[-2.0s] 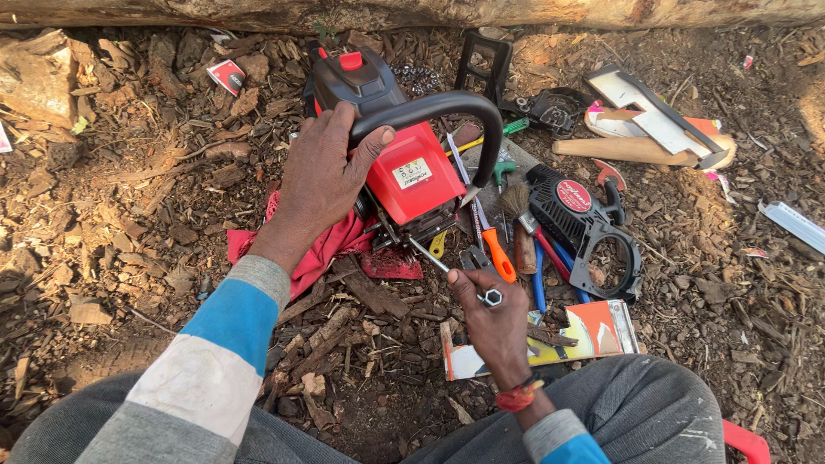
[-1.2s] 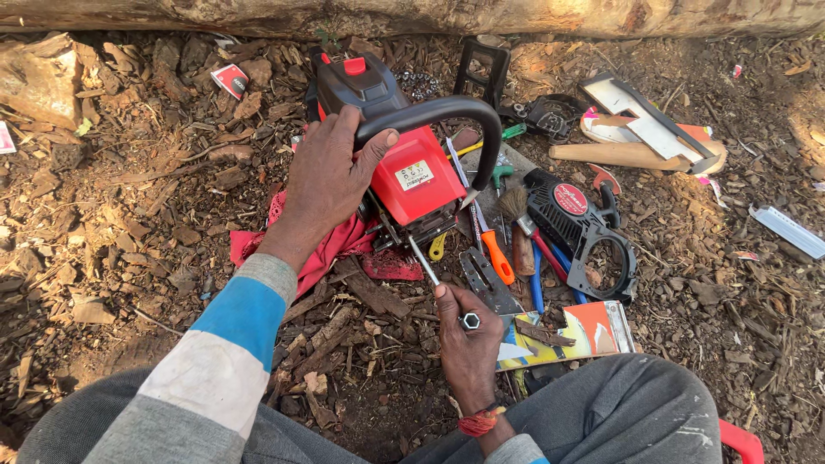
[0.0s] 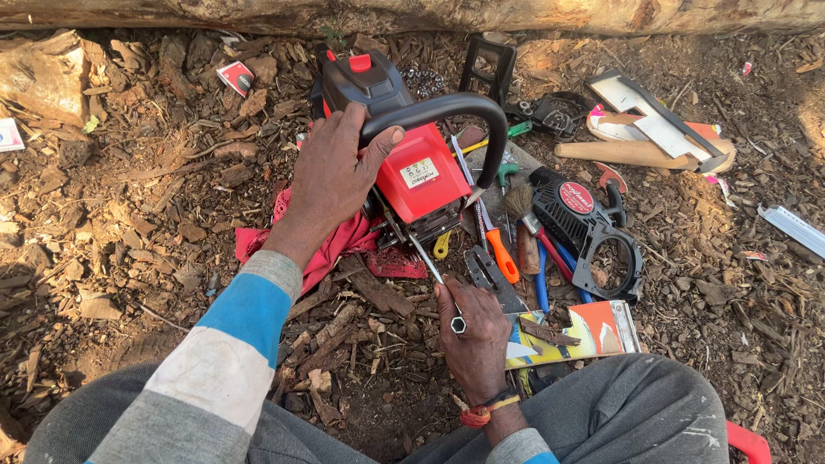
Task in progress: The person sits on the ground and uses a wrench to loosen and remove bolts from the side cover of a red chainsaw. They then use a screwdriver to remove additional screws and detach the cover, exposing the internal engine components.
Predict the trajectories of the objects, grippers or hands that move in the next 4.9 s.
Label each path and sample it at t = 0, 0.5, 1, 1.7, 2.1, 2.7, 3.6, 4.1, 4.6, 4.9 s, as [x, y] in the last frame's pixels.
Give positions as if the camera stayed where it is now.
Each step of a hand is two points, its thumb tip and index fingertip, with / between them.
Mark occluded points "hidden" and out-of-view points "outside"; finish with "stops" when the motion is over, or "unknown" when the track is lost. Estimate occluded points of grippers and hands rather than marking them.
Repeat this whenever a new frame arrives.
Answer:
metal T-shaped socket wrench: [443, 286] [443, 288] [446, 285] [448, 286] [453, 283] [443, 285] [453, 268] [449, 272] [454, 271] [453, 256]
left hand: [399, 136]/[366, 131] [401, 139]/[365, 131] [404, 136]/[367, 133] [406, 138]/[369, 123] [406, 132]/[370, 137] [218, 33]/[220, 44] [388, 139]/[357, 126] [375, 103]/[358, 103] unknown
right hand: [439, 290]/[445, 280] [439, 290]/[444, 281] [442, 287]/[447, 280] [443, 286]/[451, 278] [450, 283]/[446, 282] [435, 286]/[435, 281] [446, 274]/[453, 269] [446, 279]/[449, 269] [469, 297]/[458, 261] [470, 280]/[456, 260]

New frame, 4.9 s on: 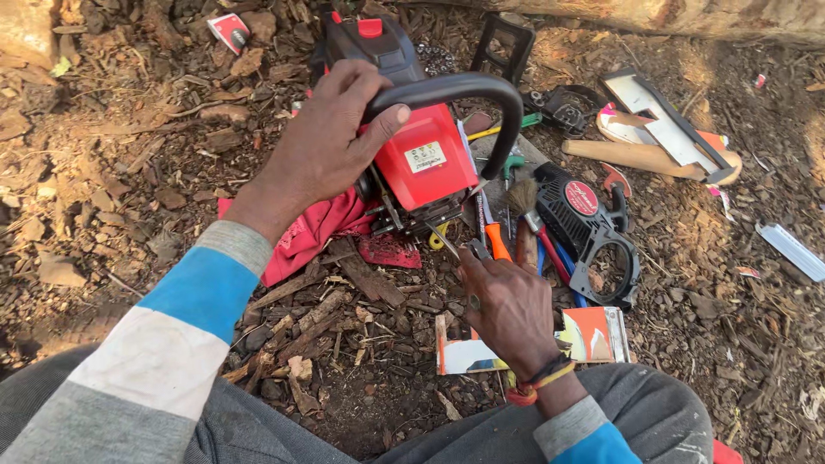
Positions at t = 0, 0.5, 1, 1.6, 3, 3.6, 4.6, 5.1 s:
red and black chainsaw body: [404, 131] [406, 129] [436, 131] [434, 133] [421, 133] [420, 135] [422, 132] [431, 130]
metal T-shaped socket wrench: [456, 255] [456, 267] [463, 271] [473, 264] [483, 265] [457, 276] [456, 274] [465, 266]
right hand: [472, 282]/[459, 259] [465, 286]/[459, 259] [478, 295]/[468, 261] [477, 287]/[471, 254] [480, 268]/[470, 260] [460, 276]/[456, 262] [472, 275]/[451, 275] [463, 274]/[460, 261]

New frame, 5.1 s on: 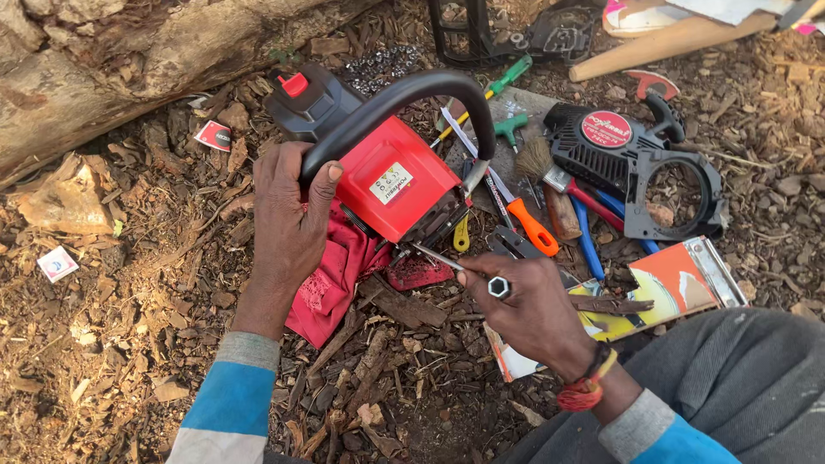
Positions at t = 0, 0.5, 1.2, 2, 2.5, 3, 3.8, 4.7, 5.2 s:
metal T-shaped socket wrench: [464, 269] [453, 272] [453, 265] [474, 258] [469, 268] [467, 266] [466, 261] [479, 313] [479, 313]
red-handled paintbrush: [565, 183] [565, 183] [565, 183] [565, 183] [565, 183] [565, 183] [565, 183] [547, 185] [538, 173]
right hand: [462, 280]/[459, 266] [456, 285]/[453, 273] [459, 277]/[456, 267] [484, 271]/[479, 256] [465, 276]/[467, 264] [464, 279]/[465, 267] [465, 266]/[470, 265] [540, 209]/[552, 202] [566, 198]/[570, 191]

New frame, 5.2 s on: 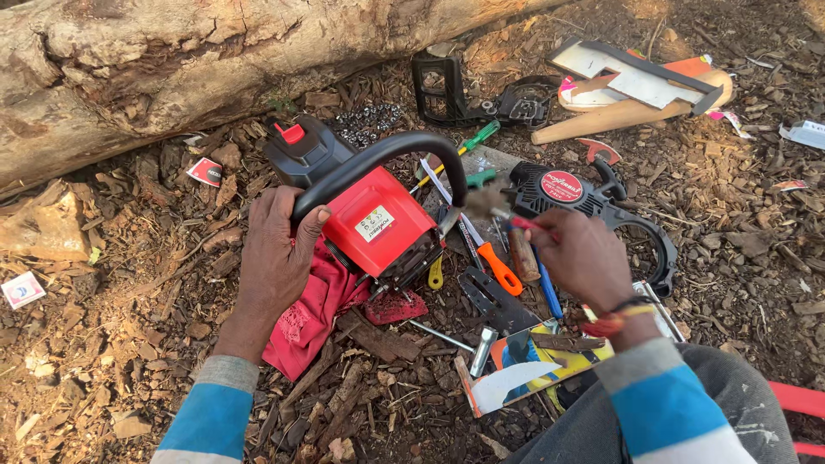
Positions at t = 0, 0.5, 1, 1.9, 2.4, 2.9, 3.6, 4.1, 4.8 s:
red and black chainsaw body: [358, 202] [356, 201] [376, 170] [390, 150] [384, 150] [376, 157] [367, 180] [322, 220] [309, 212]
red-handled paintbrush: [511, 217] [454, 273] [519, 215] [476, 209] [491, 199] [468, 225] [460, 246] [448, 237] [419, 276]
left hand: [326, 212]/[306, 201] [318, 209]/[296, 202] [356, 145]/[325, 142] [379, 107]/[353, 104] [373, 113]/[346, 111] [358, 124]/[336, 119] [332, 182]/[312, 172] [259, 272]/[259, 269] [260, 252]/[248, 248]
right hand: [536, 238]/[540, 232] [466, 254]/[466, 253] [510, 215]/[515, 194] [471, 202]/[467, 197] [478, 207]/[468, 199] [470, 215]/[464, 218] [454, 233]/[451, 236] [430, 238]/[427, 236] [424, 255]/[416, 253]

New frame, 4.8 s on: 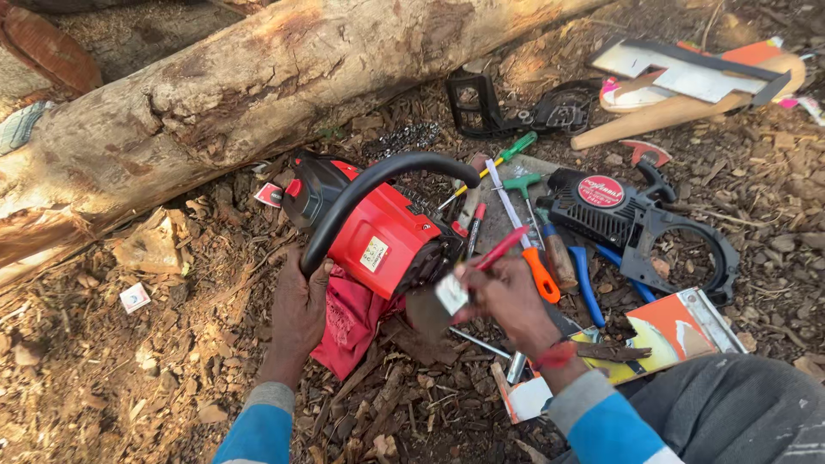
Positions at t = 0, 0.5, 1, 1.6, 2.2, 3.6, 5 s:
red and black chainsaw body: [367, 226] [385, 214] [350, 240] [338, 246] [337, 251] [345, 245] [333, 207]
red-handled paintbrush: [464, 281] [517, 235] [440, 284] [456, 198] [493, 173] [396, 346] [483, 219]
left hand: [328, 261]/[319, 258] [351, 236]/[333, 238] [311, 289]/[302, 268] [301, 298]/[297, 296] [295, 291]/[286, 294] [260, 190]/[265, 197] [274, 196]/[286, 222]
right hand: [471, 261]/[464, 259] [504, 237]/[498, 239] [441, 277]/[441, 273] [440, 211]/[442, 206] [478, 167]/[482, 169] [396, 290]/[386, 313] [482, 175]/[463, 191]

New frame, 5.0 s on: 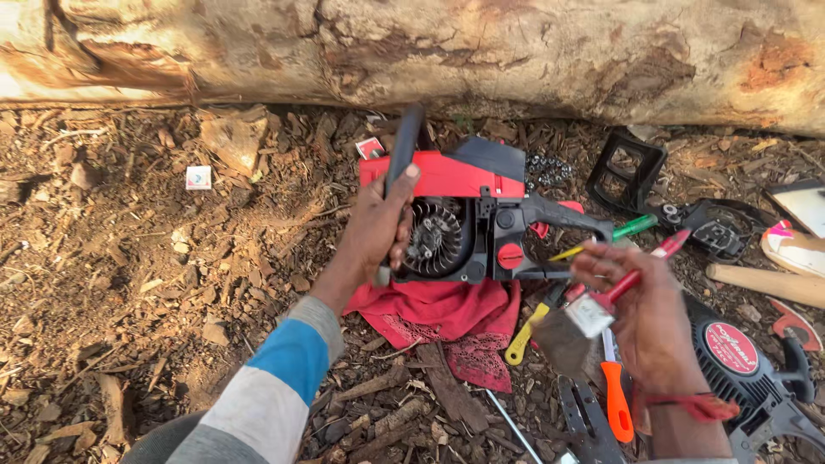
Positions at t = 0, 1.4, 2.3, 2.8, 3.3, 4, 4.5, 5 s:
red-handled paintbrush: [601, 304] [485, 244] [450, 257] [430, 288] [487, 242] [458, 295] [500, 280] [507, 252]
left hand: [413, 172]/[406, 201] [384, 184]/[402, 226] [386, 182]/[401, 224] [395, 179]/[404, 215] [401, 177]/[404, 216] [402, 194]/[402, 229] stops
right hand: [630, 260]/[593, 262] [488, 237]/[477, 239] [443, 272]/[438, 254] [425, 282]/[425, 261] [489, 236]/[491, 231] [475, 278]/[471, 287] [496, 273]/[487, 281] [502, 256]/[504, 233]

